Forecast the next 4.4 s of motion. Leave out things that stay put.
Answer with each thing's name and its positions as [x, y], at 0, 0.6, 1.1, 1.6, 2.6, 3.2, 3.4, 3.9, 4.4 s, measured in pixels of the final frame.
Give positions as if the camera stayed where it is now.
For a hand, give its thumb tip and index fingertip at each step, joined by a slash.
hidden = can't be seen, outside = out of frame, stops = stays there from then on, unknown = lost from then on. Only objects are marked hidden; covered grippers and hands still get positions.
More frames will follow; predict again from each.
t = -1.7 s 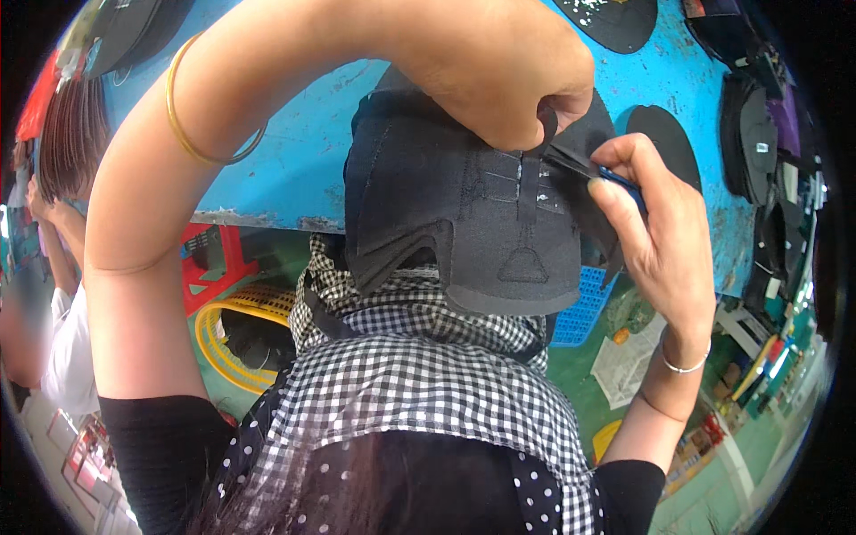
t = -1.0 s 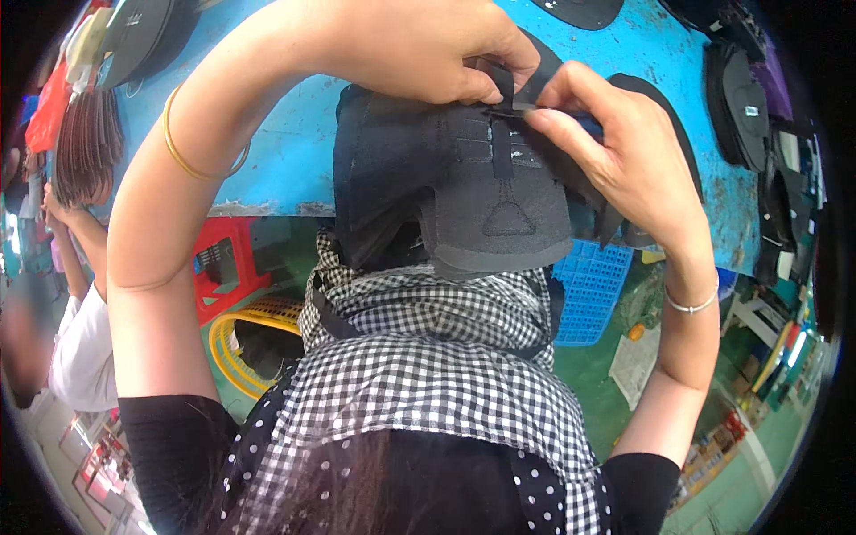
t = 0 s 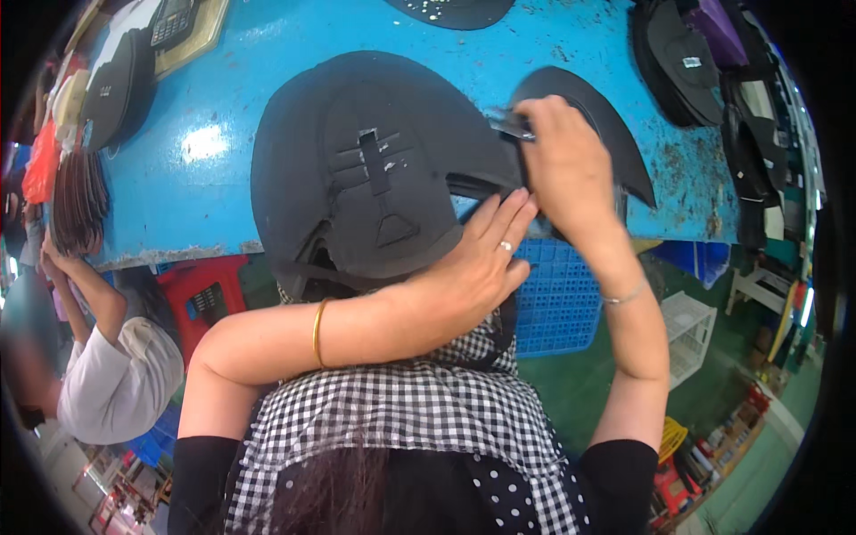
blue-handled thread snips: [515, 127] [572, 184] [406, 184] [435, 180] [494, 174] [412, 148] [421, 124] [613, 90] hidden
long black ribbon: hidden hidden hidden [166, 220] [382, 200] [307, 129] [305, 124] hidden hidden
black shoe upper: [595, 140] [573, 138] [563, 154] hidden hidden hidden hidden hidden hidden
black shoe upper: [374, 163] [374, 163] [373, 160] [367, 130] [482, 188] [482, 188] [482, 188] [568, 160] [567, 160]
left hand: [498, 278]/[498, 261] [497, 283]/[492, 265] [478, 379]/[500, 359] [129, 225]/[162, 220] [362, 183]/[367, 170] [301, 137]/[308, 138] [301, 137]/[304, 147] [328, 217]/[333, 185] [507, 291]/[503, 272]
right hand: [541, 131]/[541, 110] [595, 179]/[579, 144] [430, 188]/[399, 148] [442, 117]/[449, 92] [486, 187]/[486, 174] [437, 159]/[427, 136] [420, 145]/[429, 114] [594, 104]/[589, 102] [609, 93]/[613, 80]

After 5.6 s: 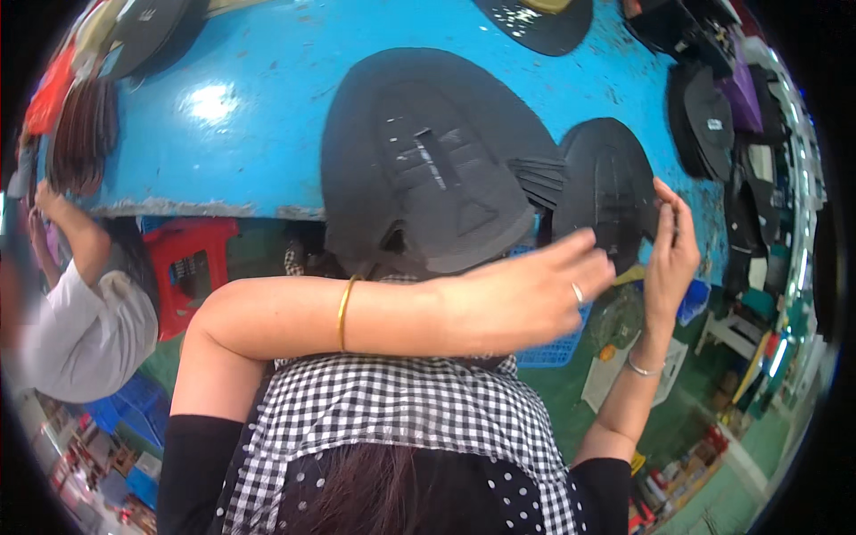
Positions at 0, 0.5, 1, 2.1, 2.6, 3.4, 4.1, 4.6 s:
blue-handled thread snips: hidden [409, 195] hidden [496, 200] [480, 141] [405, 213] [676, 227] [525, 200]
long black ribbon: hidden hidden [110, 131] [429, 128] [400, 113] [233, 102] [453, 150] [459, 185]
black shoe upper: [431, 160] [422, 149] [637, 149] [564, 121] [564, 121] [564, 121] hidden hidden
black shoe upper: hidden hidden [419, 181] [419, 181] [419, 181] [410, 154] [624, 198] [587, 139]
left hand: [546, 319]/[549, 303] [289, 306]/[300, 289] [81, 63]/[93, 50] [414, 149]/[416, 119] [389, 125]/[392, 127] outside [428, 135]/[425, 124] [448, 150]/[451, 129]
right hand: [663, 200]/[659, 182] [436, 205]/[421, 153] [693, 210]/[679, 176] [499, 205]/[502, 185] [478, 152]/[494, 124] [426, 224]/[421, 166] [690, 229]/[683, 217] [525, 211]/[531, 196]

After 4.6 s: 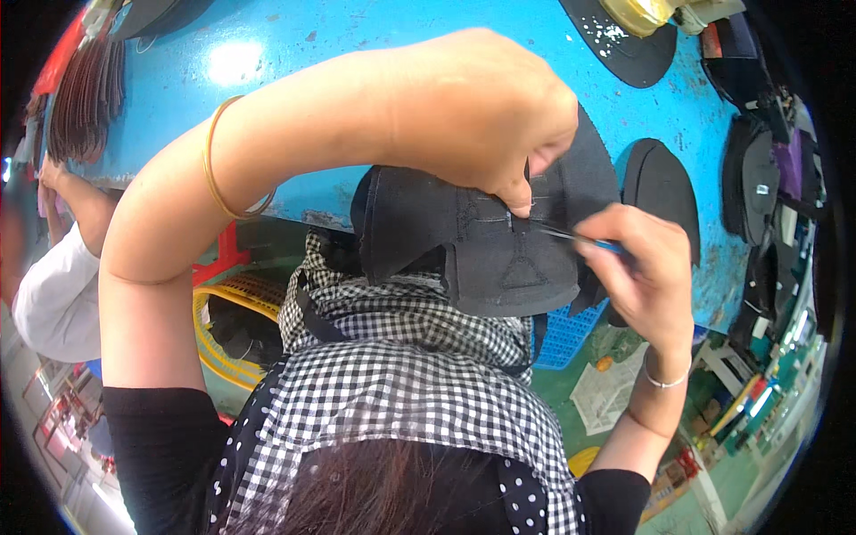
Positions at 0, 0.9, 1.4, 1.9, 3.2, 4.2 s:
blue-handled thread snips: [582, 239] [566, 166] [528, 213] [495, 230] [560, 233] [665, 260]
long black ribbon: [522, 214] [512, 134] [545, 66] [325, 75] [504, 180] [630, 140]
black shoe upper: [502, 214] [502, 214] [491, 191] [493, 165] [662, 172] [668, 210]
left hand: [518, 174]/[523, 149] [525, 144]/[515, 138] [551, 64]/[539, 74] outside [494, 140]/[467, 141] [583, 161]/[582, 129]
right hand: [579, 250]/[589, 238] [555, 178]/[582, 160] [550, 210]/[535, 169] [502, 223]/[500, 172] [553, 239]/[570, 225] [673, 271]/[671, 235]

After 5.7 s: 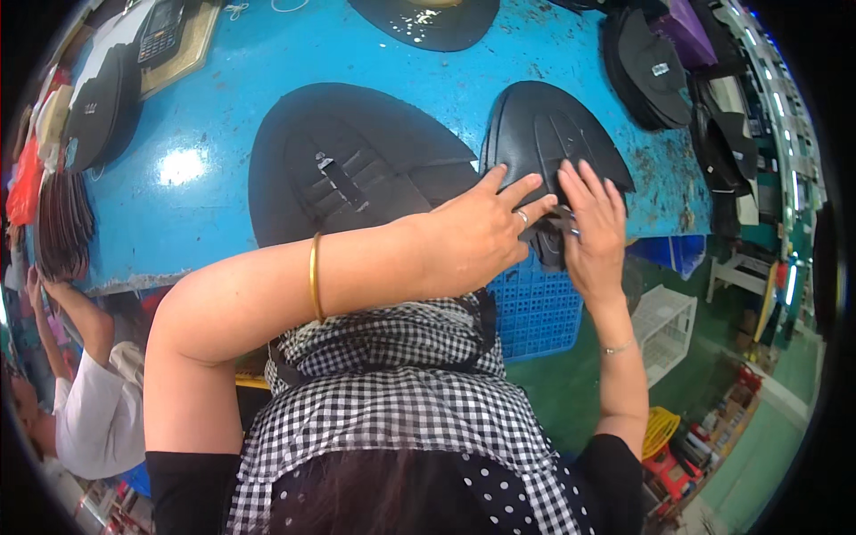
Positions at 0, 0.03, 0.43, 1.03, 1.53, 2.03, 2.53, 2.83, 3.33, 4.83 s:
blue-handled thread snips: [568, 225] [576, 223] [523, 220] [395, 217] [332, 170] [417, 174] [503, 184] [435, 227] [428, 164] [675, 186]
long black ribbon: hidden hidden hidden [436, 377] [98, 266] [304, 155] [382, 214] [368, 184] [326, 150] [386, 217]
black shoe upper: [345, 181] [345, 181] [345, 181] [351, 172] [336, 177] [576, 164] [506, 129] [506, 129] [506, 129] hidden
left hand: [491, 261]/[504, 246] [491, 261]/[504, 245] [484, 248]/[508, 241] [459, 410]/[470, 387] [61, 220]/[66, 196] [249, 155]/[253, 153] [370, 204]/[372, 189] [351, 179]/[349, 159] [323, 165]/[329, 165] [371, 210]/[372, 194]
right hand: [585, 211]/[575, 174] [585, 211]/[577, 173] [571, 200]/[566, 163] [404, 198]/[380, 162] [348, 168]/[351, 126] [661, 189]/[652, 177] [505, 199]/[510, 191] [443, 227]/[445, 209] [426, 181]/[435, 154] [674, 187]/[665, 172]

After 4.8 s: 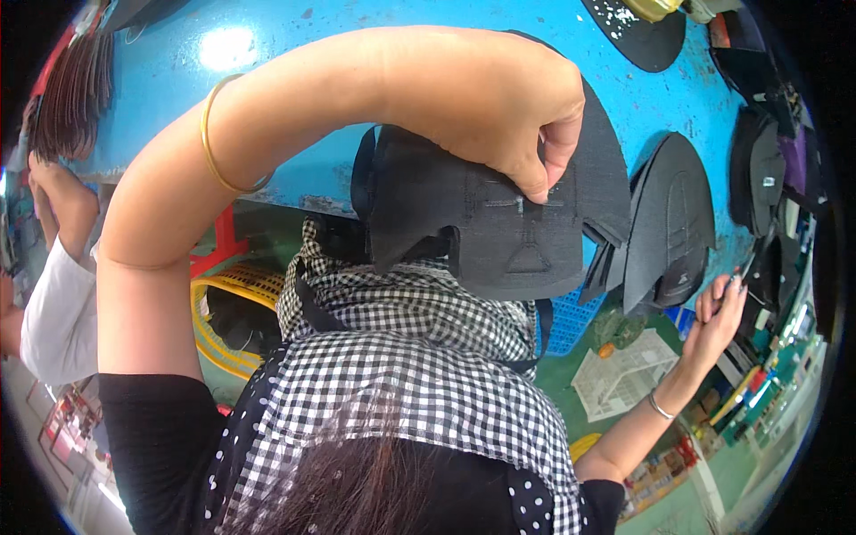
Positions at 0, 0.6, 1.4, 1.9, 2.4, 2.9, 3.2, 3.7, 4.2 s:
blue-handled thread snips: [736, 278] [583, 218] [571, 182] [516, 156] [712, 283] [655, 228] [566, 223] [596, 167] [738, 182]
long black ribbon: [535, 203] [537, 133] [542, 39] outside [542, 112] [529, 201] [530, 160] [528, 121] [614, 32]
black shoe upper: [515, 203] [515, 203] [505, 171] [512, 155] [661, 222] [676, 184] [676, 184] [676, 184] [669, 225]
left hand: [524, 189]/[525, 168] [525, 125]/[493, 117] [515, 51]/[508, 51] unknown
right hand: [735, 279]/[733, 262] [578, 223]/[593, 211] [572, 195]/[577, 149] [541, 171]/[548, 145] [724, 290]/[719, 270] [641, 234]/[648, 220] [580, 231]/[587, 217] [585, 173]/[601, 151] [717, 189]/[712, 178]

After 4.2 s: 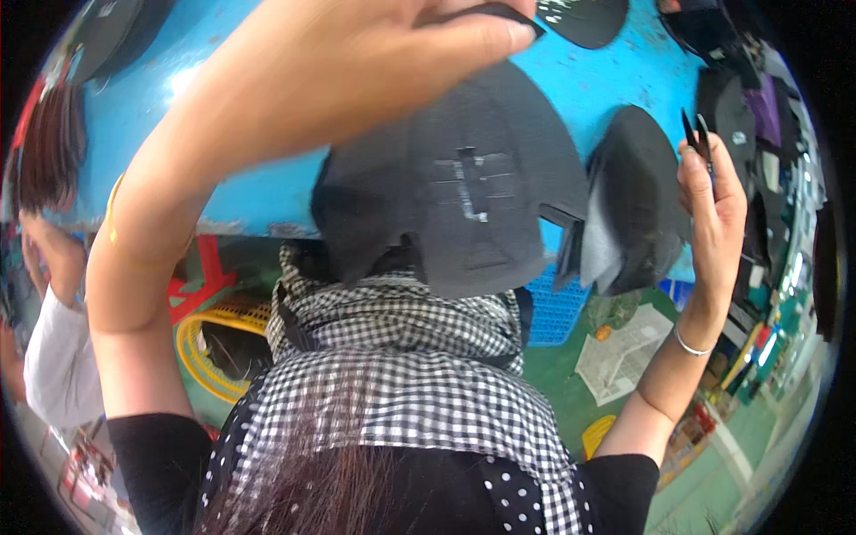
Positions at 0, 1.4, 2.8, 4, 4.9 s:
blue-handled thread snips: [700, 144] [666, 232] [498, 171] hidden [589, 197]
long black ribbon: [515, 19] hidden [62, 176] [279, 60] [461, 193]
black shoe upper: [465, 181] [465, 181] [440, 167] [651, 123] [624, 140]
left hand: [515, 80]/[497, 65] [548, 240]/[563, 238] unknown
right hand: [677, 156]/[671, 145] [636, 212]/[651, 204] [479, 176]/[473, 155] [687, 191]/[680, 161] [566, 205]/[570, 194]

